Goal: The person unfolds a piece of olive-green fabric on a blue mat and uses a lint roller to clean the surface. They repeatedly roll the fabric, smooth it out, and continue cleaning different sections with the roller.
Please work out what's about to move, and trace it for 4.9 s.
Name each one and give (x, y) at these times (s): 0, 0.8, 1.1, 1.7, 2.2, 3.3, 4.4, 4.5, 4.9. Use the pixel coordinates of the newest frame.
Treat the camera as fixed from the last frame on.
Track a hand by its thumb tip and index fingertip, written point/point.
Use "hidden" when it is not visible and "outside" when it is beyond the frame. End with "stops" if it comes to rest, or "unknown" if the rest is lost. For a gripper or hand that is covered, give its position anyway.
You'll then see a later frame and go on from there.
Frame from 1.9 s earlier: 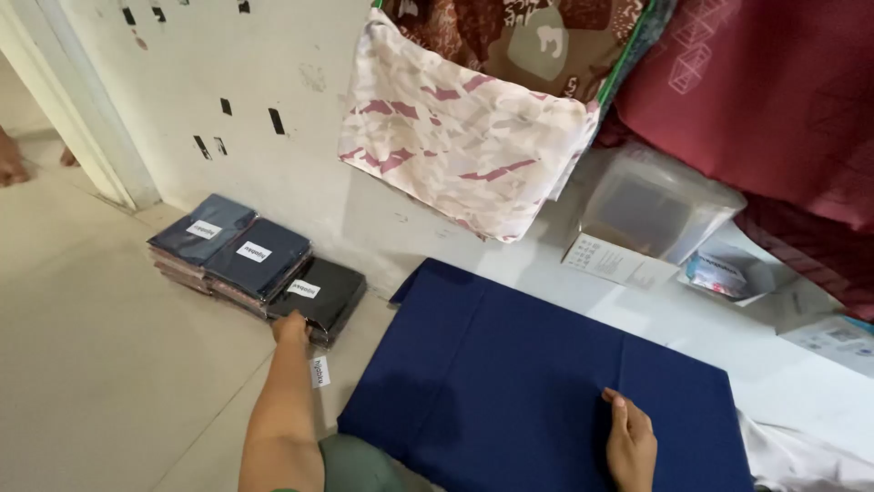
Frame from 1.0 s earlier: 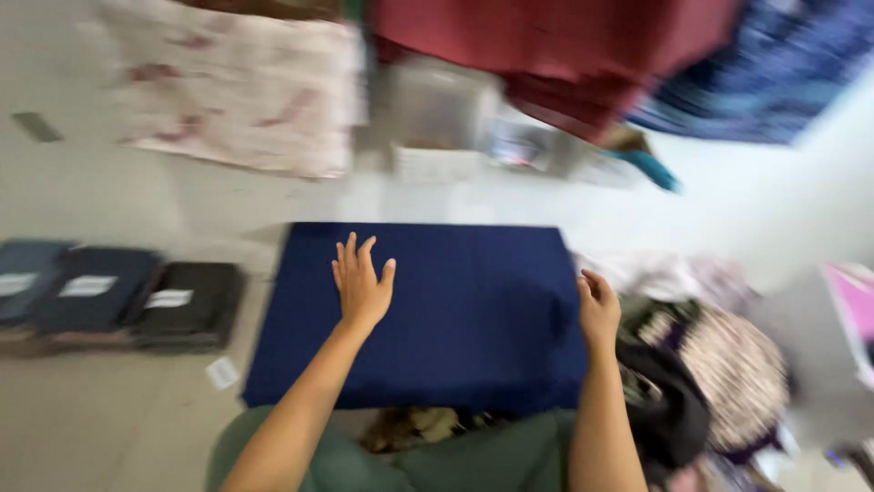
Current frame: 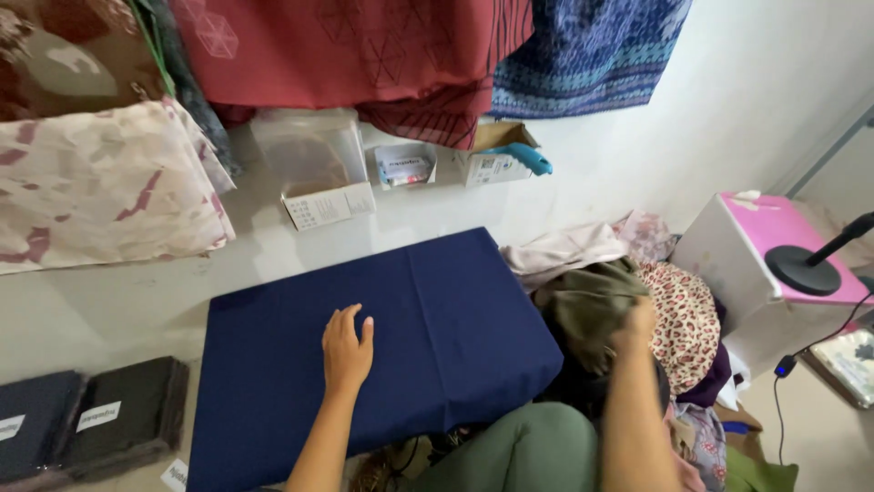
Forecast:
olive-green fabric: (590, 309) (462, 461) (466, 470) (407, 466) outside (377, 442) (390, 429) (391, 427) (365, 433)
left hand: (369, 318)/(359, 304) (403, 374)/(403, 354) (447, 350)/(442, 342) (112, 401)/(69, 426) (407, 381)/(395, 345) (300, 430)/(299, 438) (340, 341)/(326, 341) (350, 334)/(335, 333) (236, 318)/(230, 315)
right hand: (622, 282)/(627, 288) (464, 381)/(449, 358) (487, 362)/(479, 324) (483, 352)/(479, 338) (496, 362)/(479, 349) (477, 404)/(488, 410) (449, 414)/(452, 357) (445, 426)/(445, 366) (491, 319)/(486, 309)

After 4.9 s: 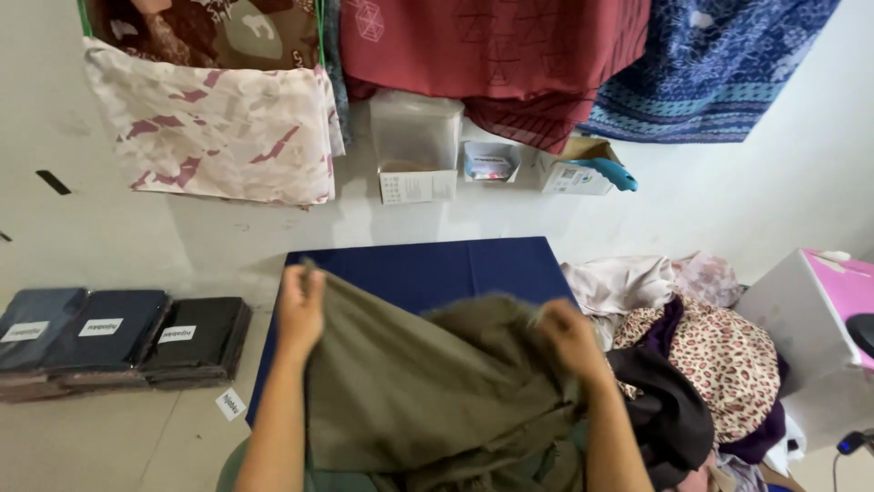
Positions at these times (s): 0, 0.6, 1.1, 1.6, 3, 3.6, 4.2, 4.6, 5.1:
olive-green fabric: (430, 390) (417, 358) (416, 353) (432, 319) (435, 386) (430, 370) (441, 331) stops
left hand: (318, 272)/(311, 269) (286, 305)/(277, 307) (265, 296)/(262, 300) (303, 250)/(296, 258) (297, 411)/(283, 417) (277, 399)/(271, 403) (368, 344)/(353, 316) (398, 301)/(388, 282) (379, 277)/(367, 257)
right hand: (543, 325)/(540, 314) (510, 298)/(521, 275) (558, 272)/(551, 265) (560, 242)/(564, 246) (549, 353)/(558, 365) (580, 364)/(586, 355) (518, 333)/(523, 307) (424, 329)/(422, 300) (450, 283)/(449, 260)

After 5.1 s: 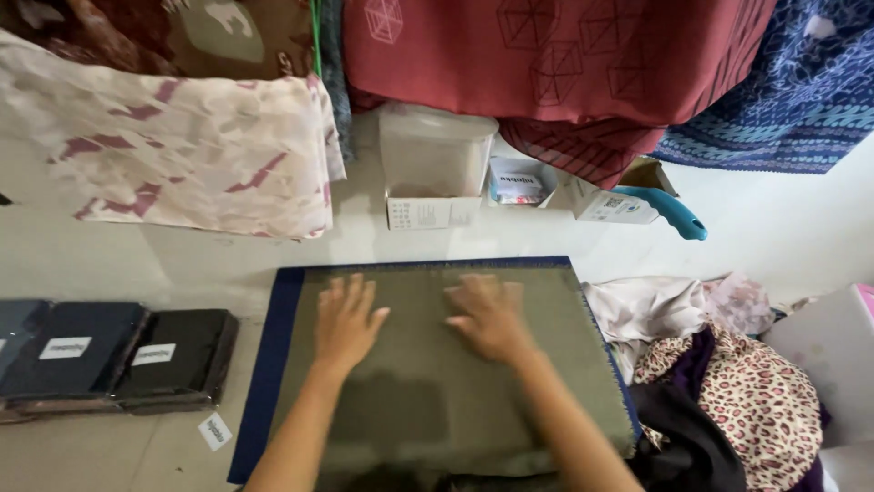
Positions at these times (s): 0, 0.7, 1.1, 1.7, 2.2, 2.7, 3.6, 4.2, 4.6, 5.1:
blue lint roller: (669, 208) (669, 208) (679, 185) (311, 389) (371, 431) (343, 292) (413, 298) (501, 448) (456, 286) (540, 431)
left hand: (379, 311)/(366, 285) (301, 324)/(286, 301) (258, 386)/(258, 369) (241, 396)/(252, 383) (281, 386)/(264, 366) (333, 383)/(314, 357) (333, 386)/(313, 356) (335, 386)/(314, 356) (359, 360)/(341, 332) (361, 360)/(340, 331)
right hand: (460, 318)/(459, 289) (715, 226)/(689, 237) (668, 220)/(688, 199) (341, 416)/(331, 386) (411, 468)/(402, 430) (364, 320)/(363, 295) (423, 333)/(427, 306) outside/(527, 457) (466, 314)/(471, 294) (564, 483)/(569, 442)

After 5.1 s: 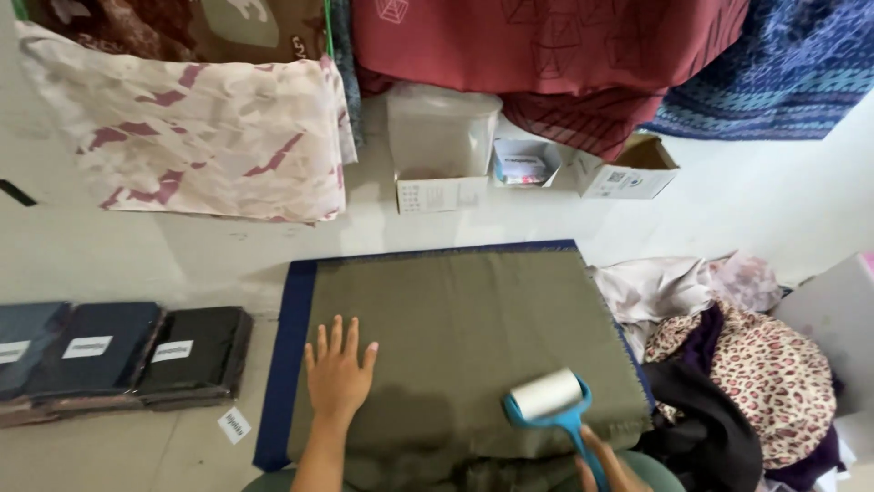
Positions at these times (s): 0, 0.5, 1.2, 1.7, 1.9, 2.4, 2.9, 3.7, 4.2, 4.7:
blue lint roller: (552, 405) (496, 254) (577, 346) (553, 286) (605, 387) (577, 261) (624, 355) (377, 372) (624, 372) (379, 360)
left hand: (375, 345)/(353, 318) (374, 347)/(353, 320) (375, 346)/(353, 321) (374, 346)/(353, 320) (374, 348)/(353, 321) (374, 348)/(352, 321) (372, 347)/(350, 322) (336, 370)/(328, 345) stops
right hand: (576, 455)/(580, 414) (509, 281)/(514, 263) (593, 392)/(600, 361) (565, 320)/(572, 300) (627, 441)/(635, 401) (589, 289)/(596, 272) (654, 402)/(654, 375) (419, 370)/(404, 351) (668, 375)/(655, 354) (421, 359)/(409, 338)

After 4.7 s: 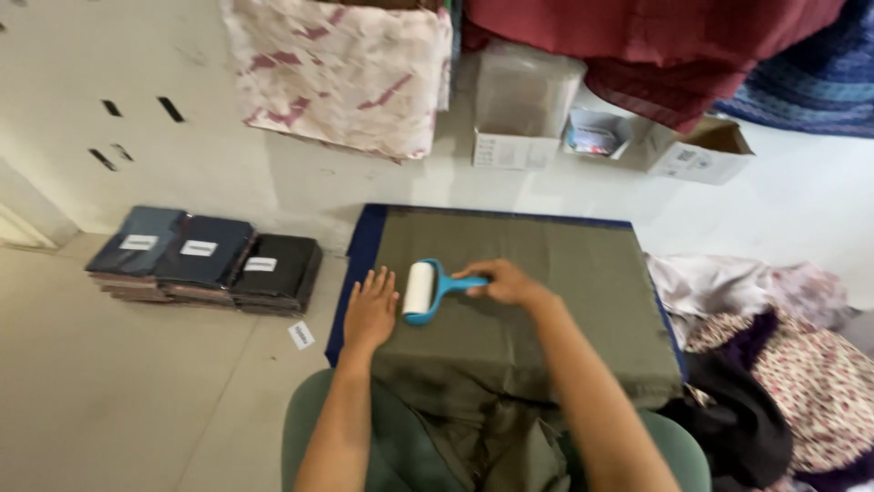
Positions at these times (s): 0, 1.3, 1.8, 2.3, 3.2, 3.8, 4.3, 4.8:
blue lint roller: (432, 288) (461, 245) (541, 306) (536, 268) (580, 244) (635, 276) (645, 300) (722, 238)
left hand: (394, 294)/(392, 274) (394, 297)/(391, 278) (400, 299)/(397, 277) (412, 306)/(406, 283) (411, 308)/(406, 283) stops
right hand: (469, 293)/(460, 275) (477, 275)/(480, 256) (548, 349)/(556, 331) (543, 307)/(553, 285) (588, 274)/(597, 259) (641, 310)/(648, 296) (652, 341)/(661, 321) (740, 301)/(758, 275)

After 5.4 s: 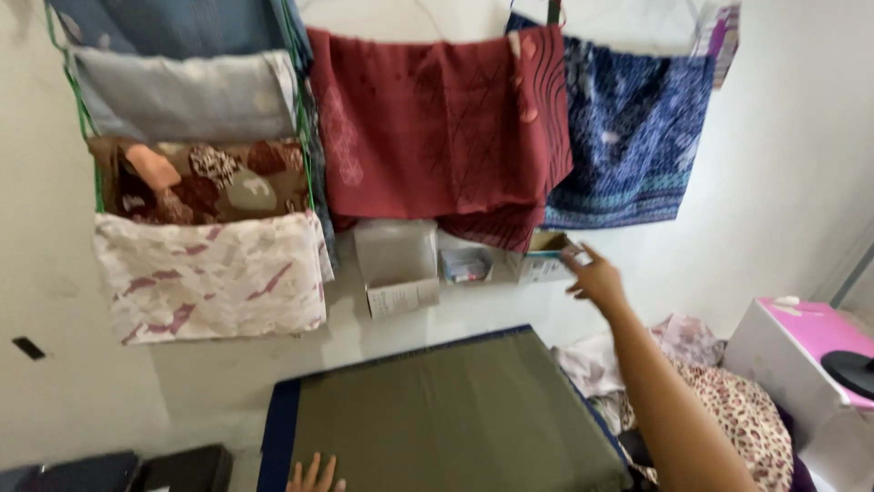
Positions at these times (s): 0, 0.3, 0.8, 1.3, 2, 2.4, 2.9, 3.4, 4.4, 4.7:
olive-green fabric: (444, 426) (444, 426) (454, 491) outside outside outside outside (458, 478) (436, 448) (438, 449)
left hand: (345, 472)/(333, 448) outside outside outside outside outside outside (247, 472)/(243, 440) (300, 392)/(297, 378) outside
right hand: (569, 256)/(573, 247) (609, 368)/(612, 375) (597, 479)/outside (630, 484)/(618, 466) (636, 484)/(627, 480) outside outside/(648, 460) (635, 389)/(625, 353) (543, 343)/(540, 328) (565, 437)/(574, 465)

